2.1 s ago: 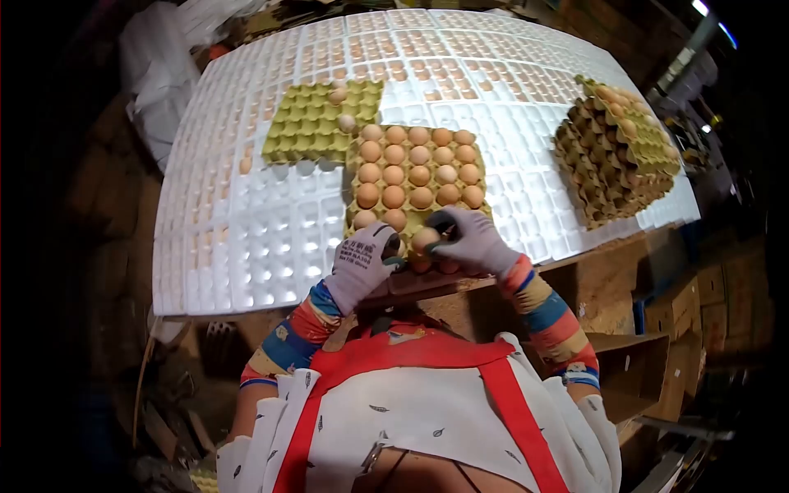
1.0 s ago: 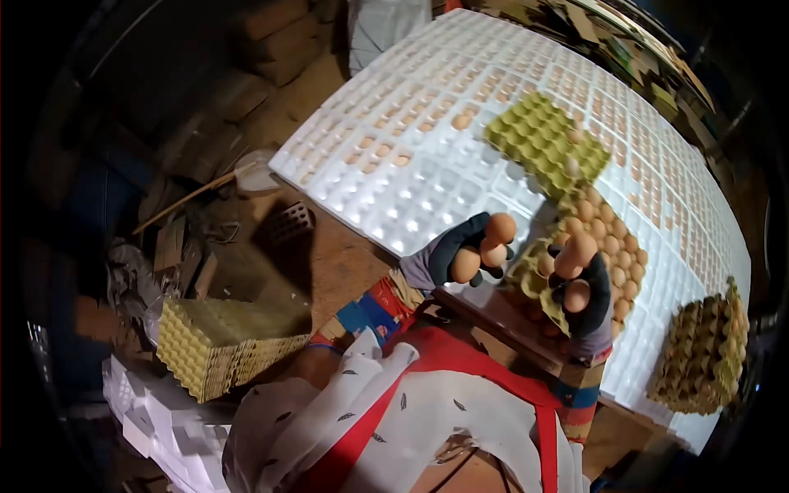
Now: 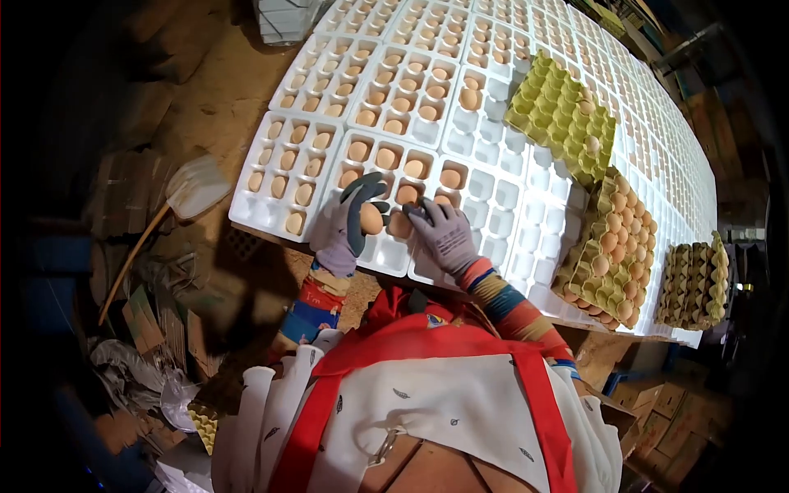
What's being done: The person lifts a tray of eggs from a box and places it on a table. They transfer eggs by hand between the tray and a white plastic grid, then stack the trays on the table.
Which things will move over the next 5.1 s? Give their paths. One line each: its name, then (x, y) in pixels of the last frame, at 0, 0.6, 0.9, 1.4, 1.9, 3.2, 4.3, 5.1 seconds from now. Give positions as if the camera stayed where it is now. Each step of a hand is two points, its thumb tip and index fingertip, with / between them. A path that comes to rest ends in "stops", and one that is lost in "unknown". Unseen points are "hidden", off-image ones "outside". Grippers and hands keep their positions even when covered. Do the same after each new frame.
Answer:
handful of brown eggs: hidden hidden hidden (575, 222) (617, 238) (433, 265) hidden hidden
handful of brown eggs: hidden hidden hidden hidden (662, 261) (476, 251) hidden hidden
left hand: (372, 197)/(380, 177) (495, 183)/(497, 157) (596, 281)/(622, 260) (595, 202)/(598, 189) (623, 240)/(620, 219) (428, 278)/(420, 248) (599, 243)/(615, 220) (624, 197)/(628, 176)
right hand: (422, 231)/(411, 210) (627, 278)/(637, 264) (611, 254)/(616, 249) (629, 241)/(632, 233) (672, 253)/(671, 230) (480, 269)/(487, 240) (631, 256)/(636, 240) (664, 224)/(662, 205)

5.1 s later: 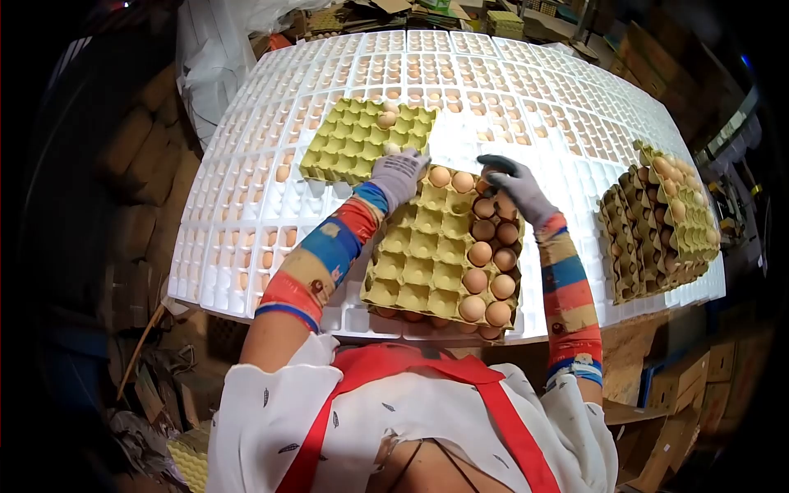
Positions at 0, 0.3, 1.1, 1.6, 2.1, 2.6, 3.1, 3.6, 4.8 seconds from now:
handful of brown eggs: hidden (396, 156) (306, 254) (214, 301) (198, 276) (177, 281) hidden hidden hidden
handful of brown eggs: (493, 187) (467, 169) (371, 242) (228, 300) hidden hidden hidden hidden hidden
handful of brown eggs: hidden hidden hidden hidden hidden hidden hidden (479, 309) (472, 212)
left hand: (424, 180)/(421, 157) (404, 150)/(407, 123) (291, 258)/(316, 237) (214, 306)/(205, 293) (198, 270)/(198, 262) (181, 280)/(175, 275) (215, 259)/(208, 242) (477, 327)/(487, 297) (484, 194)/(499, 201)
right hand: (486, 177)/(480, 158) (467, 177)/(476, 162) (376, 230)/(357, 226) (234, 311)/(228, 293) (216, 266)/(219, 259) (173, 267)/(174, 250) (453, 272)/(482, 263) (525, 307)/(526, 298) (555, 275)/(519, 258)

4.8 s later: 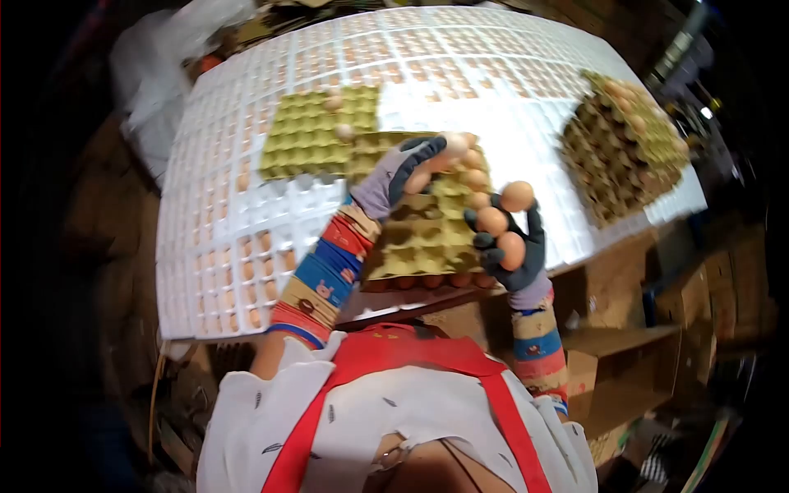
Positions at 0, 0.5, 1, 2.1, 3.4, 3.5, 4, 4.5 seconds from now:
yellow-green pulp tray with three eggs: (318, 132) (318, 132) (318, 132) (318, 132) (324, 74) (365, 60) (484, 114) (486, 109)
handful of brown eggs: (436, 161) (192, 313) hidden hidden hidden hidden hidden hidden
handful of brown eggs: (507, 223) (284, 276) (233, 292) hidden hidden hidden hidden hidden
handful of brown eggs: hidden hidden hidden hidden hidden hidden (449, 143) (413, 138)
handful of brown eggs: hidden hidden hidden hidden hidden (475, 177) (475, 177) (477, 148)
left hand: (444, 139)/(460, 145) (182, 313)/(185, 297) (165, 326)/(158, 325) (239, 185)/(232, 172) (257, 85)/(259, 91) (297, 65)/(295, 67) (458, 140)/(455, 117) (415, 109)/(420, 115)
right hand: (533, 205)/(494, 195) (285, 253)/(268, 262) (227, 275)/(230, 287) (242, 189)/(237, 176) (388, 61)/(392, 74) (432, 47)/(437, 58) (538, 93)/(545, 93) (489, 140)/(485, 143)

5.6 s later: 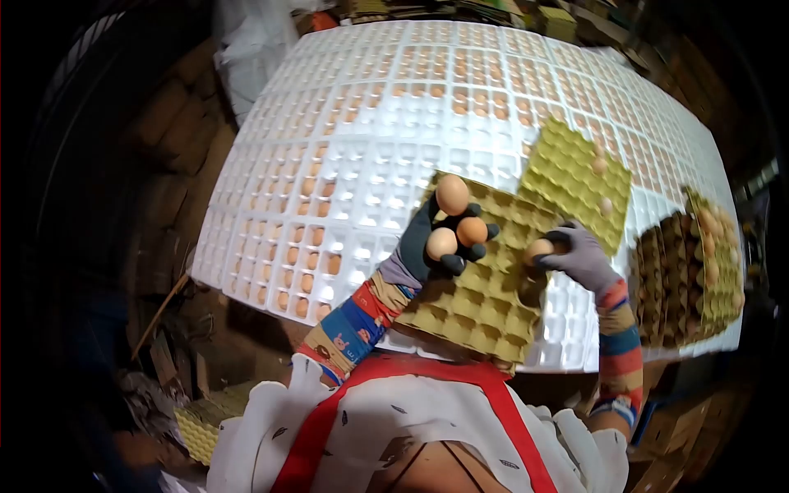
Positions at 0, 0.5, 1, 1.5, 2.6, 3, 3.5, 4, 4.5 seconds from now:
olive pulp egg tray: (481, 271) (481, 271) (481, 271) (443, 248) (234, 236) stops
handful of brown eggs: (455, 223) (320, 164) (324, 144) hidden hidden hidden hidden hidden hidden
handful of brown eggs: (539, 253) (339, 165) hidden hidden hidden hidden hidden hidden hidden
handful of brown eggs: hidden hidden hidden hidden hidden (392, 311) (415, 300) (373, 257) (401, 258)
handful of brown eggs: hidden hidden hidden hidden hidden (471, 301) (461, 331) (440, 322) (465, 322)
left hand: (436, 192)/(473, 206) (322, 168)/(310, 156) (325, 126)/(335, 126) (368, 146)/(367, 128) (282, 271)/(281, 242) (390, 319)/(394, 299) (414, 308)/(424, 283) (362, 236)/(378, 241) (405, 256)/(419, 229)
right hand: (544, 257)/(548, 238) (344, 176)/(354, 160) (363, 131)/(366, 117) (465, 192)/(489, 179) (435, 294)/(449, 275) (504, 297)/(493, 281) (465, 317)/(463, 292) (439, 332)/(456, 308) (498, 307)/(469, 298)

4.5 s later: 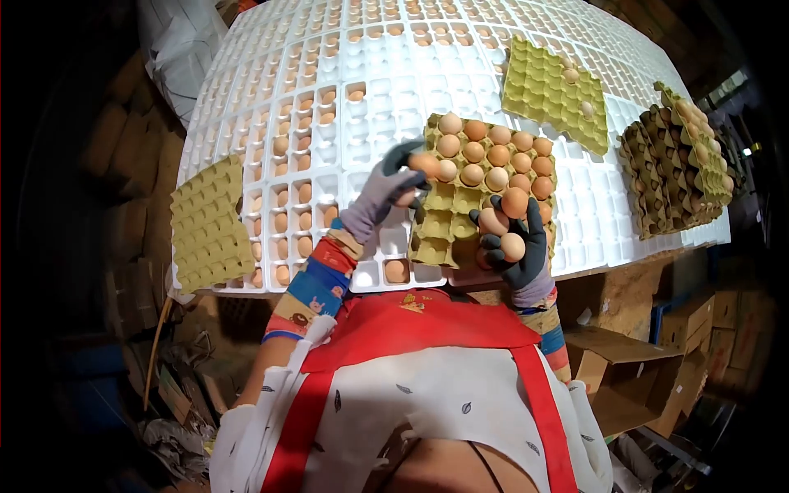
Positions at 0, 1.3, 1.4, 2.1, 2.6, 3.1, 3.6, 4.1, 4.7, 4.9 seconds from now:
handful of brown eggs: (415, 176) (317, 120) (319, 115) hidden hidden hidden hidden hidden hidden hidden
handful of brown eggs: (507, 223) (333, 122) (332, 126) (349, 124) hidden hidden hidden hidden hidden hidden
handful of brown eggs: hidden hidden hidden hidden (399, 115) (440, 103) (420, 104) (327, 75) (315, 67) (322, 46)
handful of brown eggs: hidden hidden hidden hidden (471, 171) (504, 132) (500, 108) (377, 64) (352, 68) (350, 64)
left hand: (422, 170)/(426, 143) (325, 135)/(318, 120) (330, 128)/(324, 116) (428, 159)/(429, 128) (391, 90)/(401, 92) (451, 101)/(456, 85) (398, 81)/(436, 87) (322, 67)/(331, 64) (312, 49)/(319, 51) (318, 45)/(320, 40)
right hand: (530, 203)/(498, 201) (341, 125)/(343, 113) (335, 103)/(339, 90) (464, 142)/(474, 139) (473, 171)/(476, 159) (500, 140)/(511, 123) (518, 89)/(485, 87) (377, 68)/(382, 55) (342, 46)/(341, 38) (344, 43)/(344, 35)

